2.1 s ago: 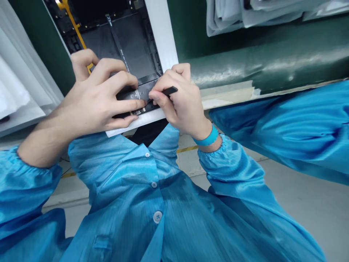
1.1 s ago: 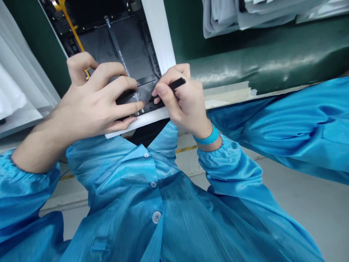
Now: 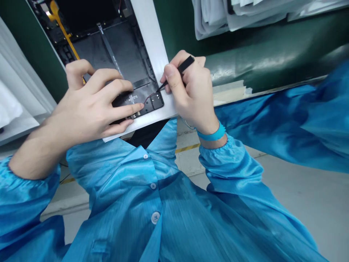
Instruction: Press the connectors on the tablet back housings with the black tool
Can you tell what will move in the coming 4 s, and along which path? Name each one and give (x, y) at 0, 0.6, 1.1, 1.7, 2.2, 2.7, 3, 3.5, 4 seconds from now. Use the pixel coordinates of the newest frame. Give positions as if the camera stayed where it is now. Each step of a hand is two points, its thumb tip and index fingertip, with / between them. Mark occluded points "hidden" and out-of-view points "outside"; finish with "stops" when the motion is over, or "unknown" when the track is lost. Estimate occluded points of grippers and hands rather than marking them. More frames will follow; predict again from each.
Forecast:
black pry tool: (178, 71) (176, 76) (173, 78) (172, 78) (172, 80) (182, 72) (182, 72) (181, 73) (199, 71)
tablet back housing on white sheet: (104, 39) (104, 38) (104, 39) (104, 40) (104, 39) (109, 37) (109, 38) (110, 40) (113, 48)
left hand: (131, 118)/(141, 107) (136, 117)/(148, 96) (135, 117)/(146, 97) (140, 117)/(142, 96) (144, 120)/(137, 93) (149, 117)/(141, 96) (149, 117)/(142, 96) (147, 115)/(145, 94) (82, 138)/(91, 132)
right hand: (166, 64)/(162, 87) (167, 69)/(160, 91) (159, 75)/(156, 94) (157, 76)/(156, 94) (156, 77)/(156, 96) (172, 65)/(162, 88) (172, 67)/(161, 88) (170, 65)/(162, 88) (211, 46)/(174, 79)

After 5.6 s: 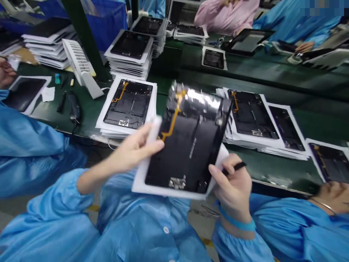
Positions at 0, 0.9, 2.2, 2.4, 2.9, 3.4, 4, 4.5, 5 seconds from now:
black pry tool: (234, 168) hidden (289, 152) (279, 166) (212, 154) (201, 146) (204, 151) (206, 152) (198, 151)
tablet back housing on white sheet: (187, 142) (135, 100) (135, 100) (135, 100) (135, 100) (135, 100) hidden hidden hidden
tablet back housing on white sheet: (252, 114) (252, 114) (232, 115) (217, 128) (182, 131) (184, 128) stops
left hand: (166, 142)/(166, 126) (136, 78)/(128, 55) (224, 106)/(219, 106) (212, 114)/(205, 113) (178, 122)/(178, 111) (177, 157)/(181, 153) (177, 156)/(181, 154) (171, 154)/(181, 154) (172, 155)/(178, 153)
right hand: (207, 161)/(229, 177) (168, 118)/(166, 116) (288, 136)/(277, 150) (280, 151)/(271, 164) (219, 154)/(211, 160) (199, 140)/(194, 147) (201, 147)/(192, 151) (201, 148)/(196, 153) (193, 149)/(187, 152)

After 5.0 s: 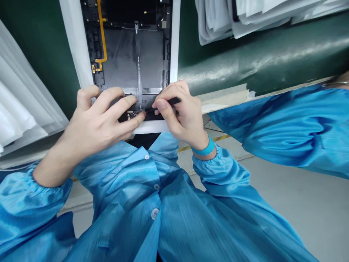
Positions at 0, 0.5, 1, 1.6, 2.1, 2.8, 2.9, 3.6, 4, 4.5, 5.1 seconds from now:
black pry tool: (170, 102) (170, 103) (173, 102) (172, 104) (166, 104) (167, 103) (167, 103) (171, 100) (171, 100) (170, 97) (178, 90)
tablet back housing on white sheet: (133, 47) (133, 48) (133, 48) (133, 48) (132, 49) (135, 47) (136, 47) (136, 41) (137, 41) (135, 41) (135, 44)
left hand: (132, 124)/(142, 115) (133, 124)/(142, 115) (132, 123)/(142, 114) (134, 117)/(140, 116) (131, 127)/(136, 115) (133, 121)/(137, 114) (136, 122)/(136, 115) (128, 126)/(139, 114) (132, 126)/(139, 116) (136, 121)/(138, 117) (142, 122)/(147, 117)
right hand: (157, 105)/(152, 110) (158, 106)/(154, 110) (160, 105)/(154, 110) (159, 105)/(154, 111) (153, 107)/(149, 112) (157, 105)/(150, 110) (157, 104)/(150, 110) (162, 101)/(152, 106) (162, 102)/(152, 106) (162, 99)/(152, 102) (172, 85)/(161, 100)

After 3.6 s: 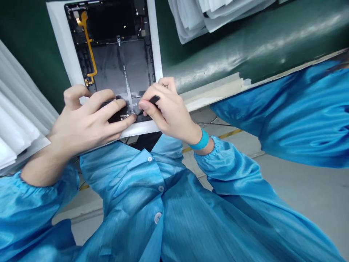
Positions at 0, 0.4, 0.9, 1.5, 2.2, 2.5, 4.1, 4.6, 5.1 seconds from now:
black pry tool: (152, 101) (152, 101) (152, 99) (157, 91) (168, 87) (171, 87) outside (234, 7) (318, 17)
left hand: (122, 130)/(131, 118) (124, 130)/(130, 119) (128, 124)/(130, 121) (132, 125)/(138, 119) (133, 124)/(143, 112) (137, 122)/(146, 109) outside outside unknown
right hand: (140, 103)/(139, 109) (140, 105)/(139, 109) (140, 101)/(139, 105) (146, 88)/(146, 103) (159, 84)/(152, 99) (162, 84)/(156, 100) (58, 45)/(135, 30) unknown

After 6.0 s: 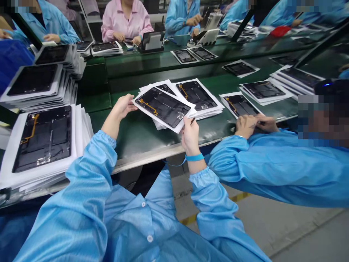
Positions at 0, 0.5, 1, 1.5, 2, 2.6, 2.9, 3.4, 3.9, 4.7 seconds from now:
black pry tool: (191, 122) (173, 149) (139, 162) (152, 140) (145, 142) (144, 145) (142, 147) (141, 148) (142, 148) (144, 143)
tablet back housing on white sheet: (162, 106) (148, 121) (127, 140) (125, 136) stops
left hand: (137, 93)/(137, 98) (127, 102)/(125, 102) (114, 121)/(114, 119) (134, 159)/(136, 155) (131, 161)/(134, 156) (128, 163)/(133, 156) (126, 163)/(132, 159) (127, 161)/(132, 160) (129, 164)/(132, 160) (129, 161)/(135, 157)
right hand: (182, 115)/(189, 124) (158, 140)/(169, 149) (129, 161)/(137, 166) (150, 132)/(150, 144) (139, 140)/(141, 148) (137, 145)/(138, 150) (136, 148)/(137, 152) (134, 149)/(136, 154) (135, 148)/(136, 154) (137, 142)/(139, 148)

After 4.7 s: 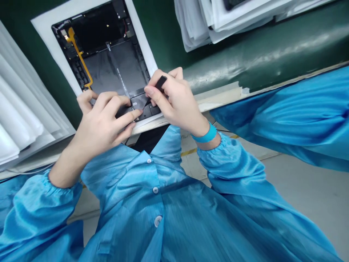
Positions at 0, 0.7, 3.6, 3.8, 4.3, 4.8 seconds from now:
black pry tool: (158, 87) (168, 80) hidden (211, 73) (240, 97) (290, 38)
tablet back housing on white sheet: (107, 62) (113, 50) hidden hidden hidden hidden
left hand: (130, 121)/(139, 115) (139, 117)/(138, 109) unknown
right hand: (143, 85)/(146, 98) (158, 77)/(153, 92) unknown

